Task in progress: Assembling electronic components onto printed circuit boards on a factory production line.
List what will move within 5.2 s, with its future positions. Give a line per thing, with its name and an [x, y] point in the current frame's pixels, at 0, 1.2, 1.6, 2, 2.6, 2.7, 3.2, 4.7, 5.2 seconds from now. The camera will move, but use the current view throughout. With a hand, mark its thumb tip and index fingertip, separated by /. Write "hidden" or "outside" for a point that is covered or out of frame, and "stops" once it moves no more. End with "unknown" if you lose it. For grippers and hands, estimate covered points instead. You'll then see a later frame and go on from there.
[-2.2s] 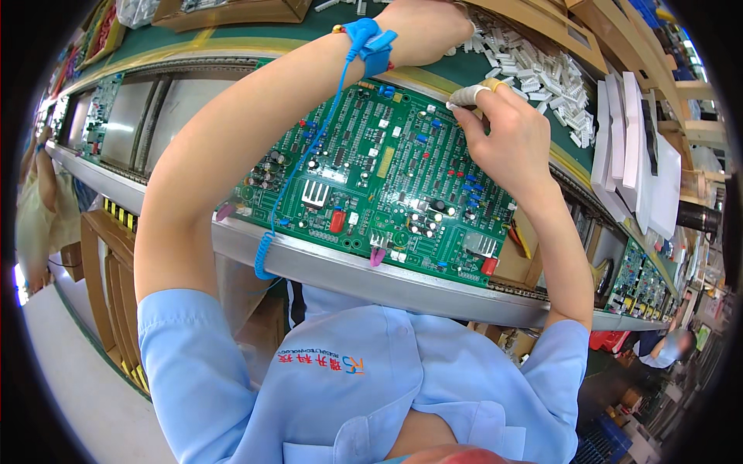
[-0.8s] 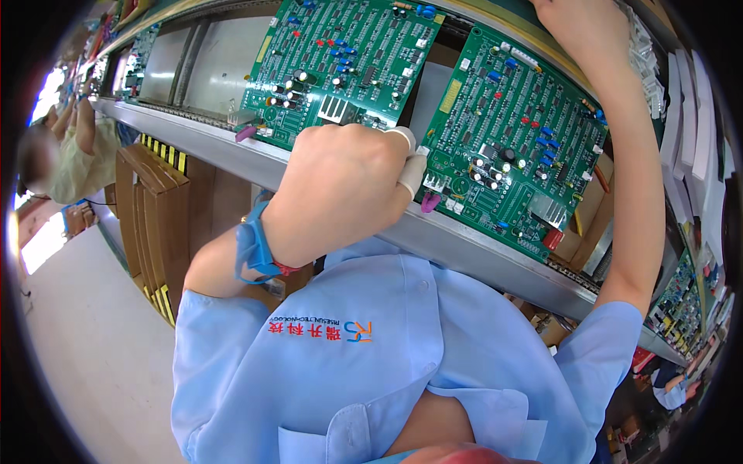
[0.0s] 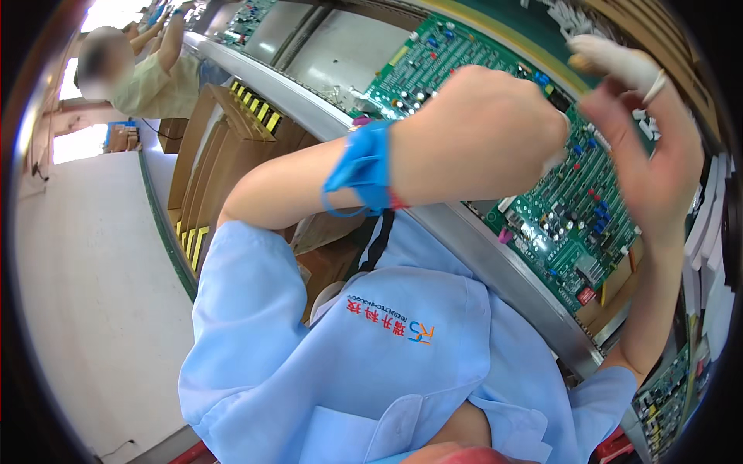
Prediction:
long white connector: hidden hidden [626, 95] [614, 96] [480, 27] [477, 31] [481, 39] stops
long white connector: hidden hidden hidden hidden [359, 50] [360, 53] [364, 65] [381, 98] [381, 98]
left hand: [540, 161]/[523, 148] [501, 16]/[528, 27] outside [533, 7]/outside [353, 49]/[365, 41] [351, 60]/[360, 53] [360, 71]/[362, 80] outside outside
right hand: [593, 106]/[584, 47] [622, 72]/[628, 58] [627, 105]/[633, 101] [622, 106]/[622, 98] [495, 27]/[498, 29] [490, 29]/[493, 32] [492, 34]/[492, 18] unknown

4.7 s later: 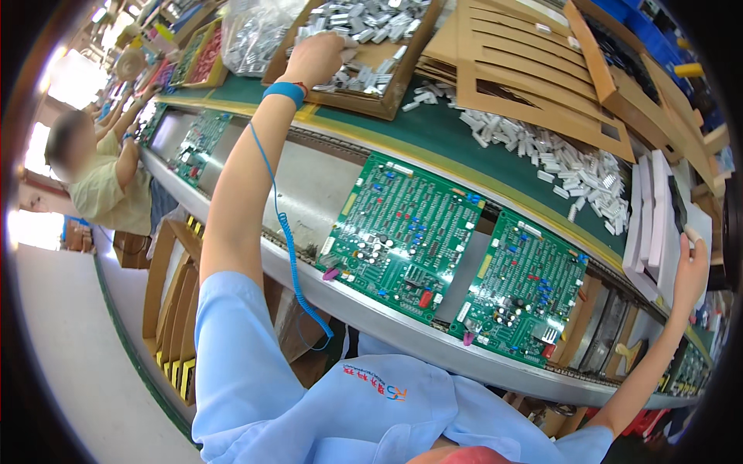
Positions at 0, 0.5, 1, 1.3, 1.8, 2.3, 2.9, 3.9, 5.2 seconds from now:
square black component: hidden hidden hidden [688, 222] [506, 314] stops
finned aluminium heat sink: hidden hidden hidden hidden hidden [461, 237] [469, 299] hidden hidden
left hand: [339, 51]/[341, 47] [328, 57]/[334, 50] [300, 41]/[308, 28] [368, 100]/[375, 76] [445, 219]/[445, 187] [454, 256]/[461, 233] [468, 308]/[481, 298] [469, 311]/[488, 300] [321, 114]/[329, 102]
right hand: [683, 237]/[688, 227] [676, 236]/[687, 224] [676, 217]/[683, 206] [683, 224]/[690, 211] [506, 322]/[506, 302] [513, 318]/[515, 300] [563, 290]/[565, 270] [573, 289]/[577, 276] [379, 248]/[362, 232]

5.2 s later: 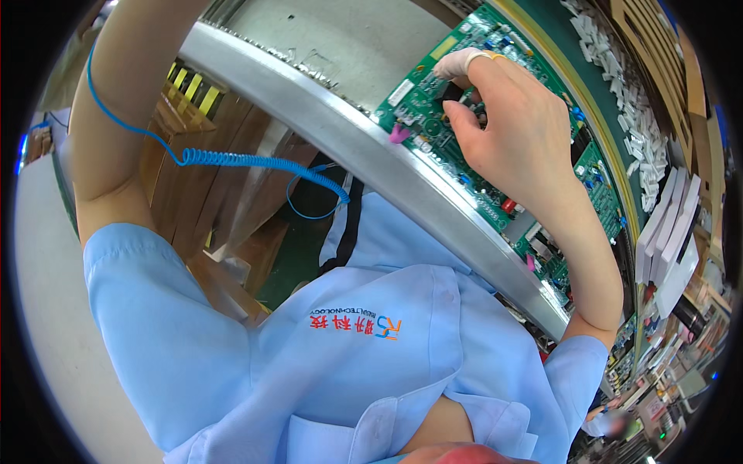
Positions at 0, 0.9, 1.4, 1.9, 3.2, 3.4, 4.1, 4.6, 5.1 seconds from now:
finned aluminium heat sink: hidden [420, 73] [445, 91] hidden hidden hidden hidden hidden [548, 199]
black cylindrical capacitor: hidden hidden hidden hidden hidden hidden hidden [696, 218] [595, 262]
wide white connector: hidden hidden hidden hidden [656, 21] [663, 38] hidden hidden [635, 63]
left hand: outside [423, 69]/[512, 51] [411, 94]/[488, 61] [409, 68]/[479, 57] unknown
right hand: [460, 105]/[450, 75] [559, 140]/[568, 85] [606, 193]/[622, 163] [640, 190]/[655, 166] [685, 106]/[687, 98] [687, 106]/[689, 100] unknown

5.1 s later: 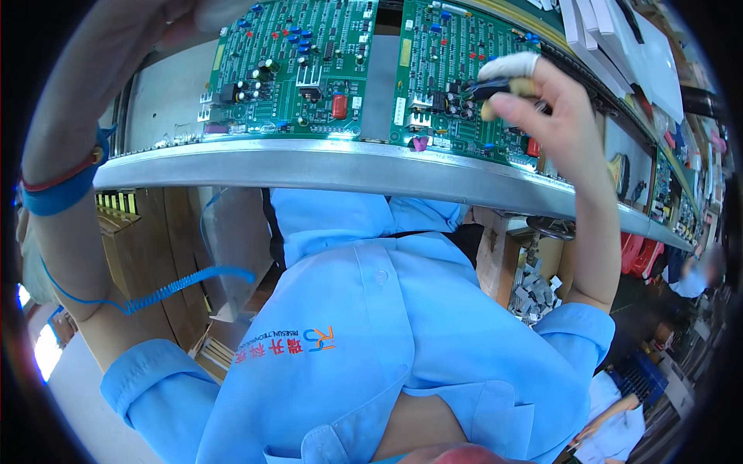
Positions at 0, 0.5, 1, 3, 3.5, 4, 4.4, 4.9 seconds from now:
black cylindrical capacitor: [490, 87] [452, 134] [457, 128] [457, 128] [457, 128] [457, 128] [457, 128] hidden
black cylindrical capacitor: hidden hidden hidden hidden hidden hidden [530, 63] [292, 88]
wide white connector: outside [370, 42] [390, 66] [467, 143] [485, 155] [482, 145] [487, 159] hidden
left hand: outside [378, 42]/[371, 32] [395, 61]/[389, 51] [464, 143]/[463, 125] [486, 162]/[493, 145] [474, 146]/[479, 130] [375, 50]/[383, 14] [170, 82]/[169, 55]
right hand: [493, 101]/[484, 74] [454, 150]/[462, 121] [460, 149]/[473, 111] unknown

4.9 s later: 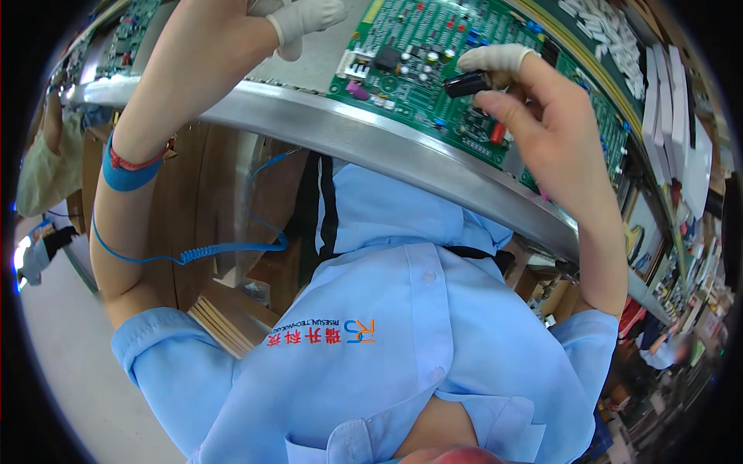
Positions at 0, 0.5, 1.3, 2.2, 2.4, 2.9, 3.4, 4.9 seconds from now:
black cylindrical capacitor: [467, 84] [390, 85] hidden hidden hidden hidden hidden [413, 84]
wide white connector: hidden hidden [417, 94] hidden hidden [450, 92] hidden hidden
left hand: outside [303, 10]/outside [399, 89]/[412, 77] [398, 98]/[415, 87] [362, 79]/[383, 55] [116, 294]/[117, 308] [187, 102]/[174, 101] outside/[324, 14]
right hand: [481, 100]/[466, 66] [417, 96]/[410, 74] [502, 67]/[522, 37] [536, 70]/[546, 44] [555, 79]/[553, 48] [618, 91]/[612, 62] [672, 250]/[683, 242] [546, 295]/[548, 302]

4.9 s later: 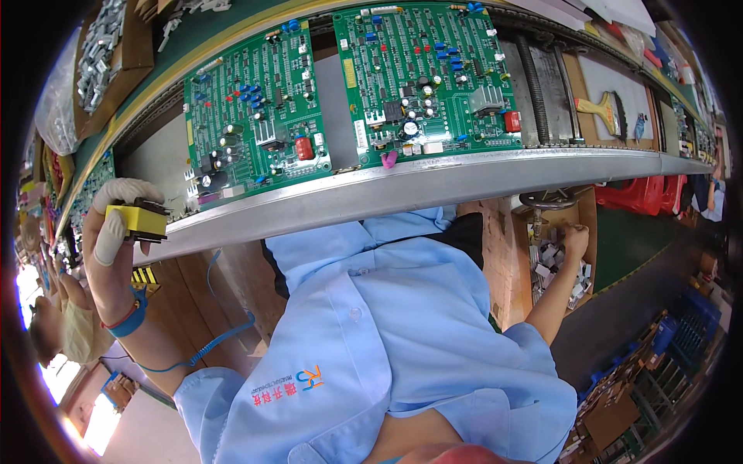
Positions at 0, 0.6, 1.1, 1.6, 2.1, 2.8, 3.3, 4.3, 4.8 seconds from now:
yellow and black transformer: [138, 220] [196, 176] [230, 156] [259, 155] [273, 135] [421, 72] [424, 89] [509, 110] [492, 98]
small grey metal component: hidden [587, 135] [447, 128] [445, 122] [435, 125] hidden hidden hidden hidden
left hand: [113, 220]/[136, 198] [179, 143]/[210, 133] [211, 139]/[232, 112] [237, 137]/[257, 117] [276, 195]/[287, 79] [463, 112]/[492, 31] [444, 117]/[476, 66] [431, 120]/[424, 92] [161, 388]/[159, 390]
right hand: [565, 221]/[573, 226] [592, 161]/[598, 119] [469, 140]/[449, 110] [472, 134]/[447, 112] [495, 137]/[470, 103] [559, 244]/[569, 241] [567, 242]/[582, 242] [596, 208]/[607, 202] [641, 53]/[602, 17]

